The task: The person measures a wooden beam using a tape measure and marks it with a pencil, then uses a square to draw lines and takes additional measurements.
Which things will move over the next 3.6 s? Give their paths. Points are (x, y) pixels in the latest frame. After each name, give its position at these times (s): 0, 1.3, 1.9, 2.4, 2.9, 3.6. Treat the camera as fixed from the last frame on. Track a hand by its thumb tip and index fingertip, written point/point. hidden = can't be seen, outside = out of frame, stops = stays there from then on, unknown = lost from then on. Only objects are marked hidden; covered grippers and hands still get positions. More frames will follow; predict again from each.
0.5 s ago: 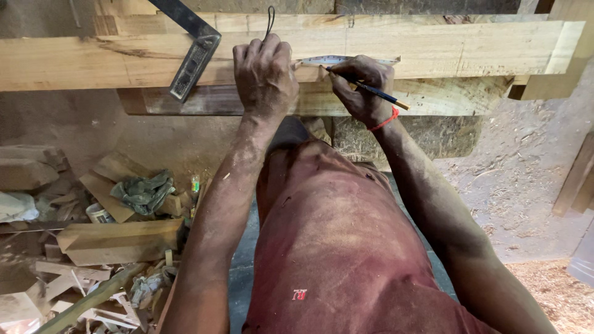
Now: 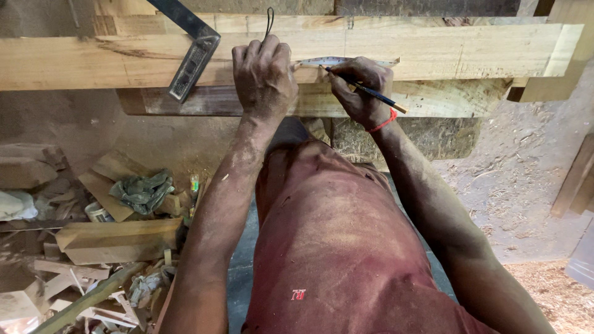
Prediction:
tape measure with black wrist strap: (277, 66) (278, 64) (275, 62) (277, 61) (325, 141) (368, 151)
blue and black pencil: (365, 89) (367, 87) (445, 92) (422, 73) (424, 163) (407, 166)
left hand: (290, 58)/(284, 55) (281, 57)/(283, 54) (288, 58)/(283, 55) (291, 62)/(282, 62) (338, 129)/(326, 138) (373, 169)/(379, 135)
right hand: (334, 74)/(334, 70) (334, 73)/(335, 69) (429, 59)/(427, 50) (397, 53)/(402, 56) (395, 145)/(406, 147) (386, 151)/(393, 151)

